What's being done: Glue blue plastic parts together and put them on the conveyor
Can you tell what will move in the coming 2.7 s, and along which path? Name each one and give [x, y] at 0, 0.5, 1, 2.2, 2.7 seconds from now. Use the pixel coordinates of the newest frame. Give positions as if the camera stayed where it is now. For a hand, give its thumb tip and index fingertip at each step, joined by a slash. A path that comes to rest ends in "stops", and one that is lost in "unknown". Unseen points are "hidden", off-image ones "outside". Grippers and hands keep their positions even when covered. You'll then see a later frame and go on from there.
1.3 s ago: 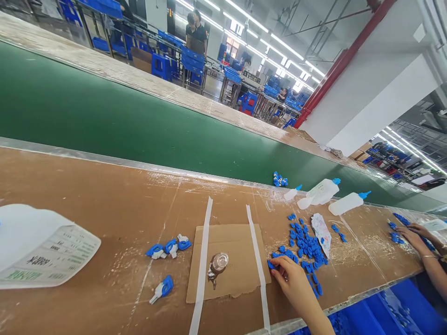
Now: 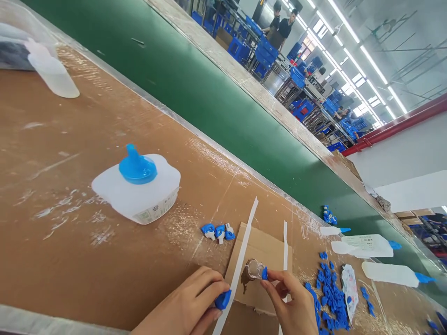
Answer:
blue and white plastic toy body: [223, 300] [244, 291] [224, 280] [208, 275] [208, 275]
small blue plastic piece: hidden hidden hidden [300, 314] [282, 292]
left hand: [211, 303]/[232, 293] [244, 294]/[252, 279] [234, 285]/[235, 278] [225, 241]/[229, 238] [233, 247]/[237, 245]

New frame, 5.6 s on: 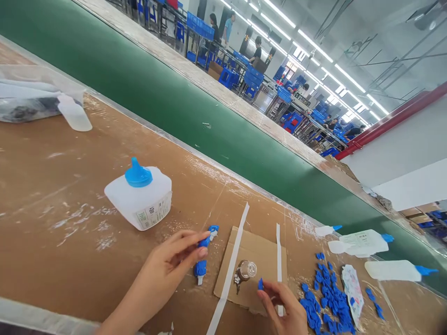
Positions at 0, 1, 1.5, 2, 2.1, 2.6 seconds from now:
blue and white plastic toy body: [204, 242] [232, 288] [233, 284] [195, 242] hidden hidden
blue and white plastic toy body: [213, 231] [213, 231] [213, 231] [213, 231] [213, 231] [224, 240]
left hand: [206, 246]/[212, 238] [229, 288]/[240, 278] [235, 285]/[239, 277] [204, 236]/[202, 229] [215, 236]/[210, 226] [231, 242]/[228, 241]

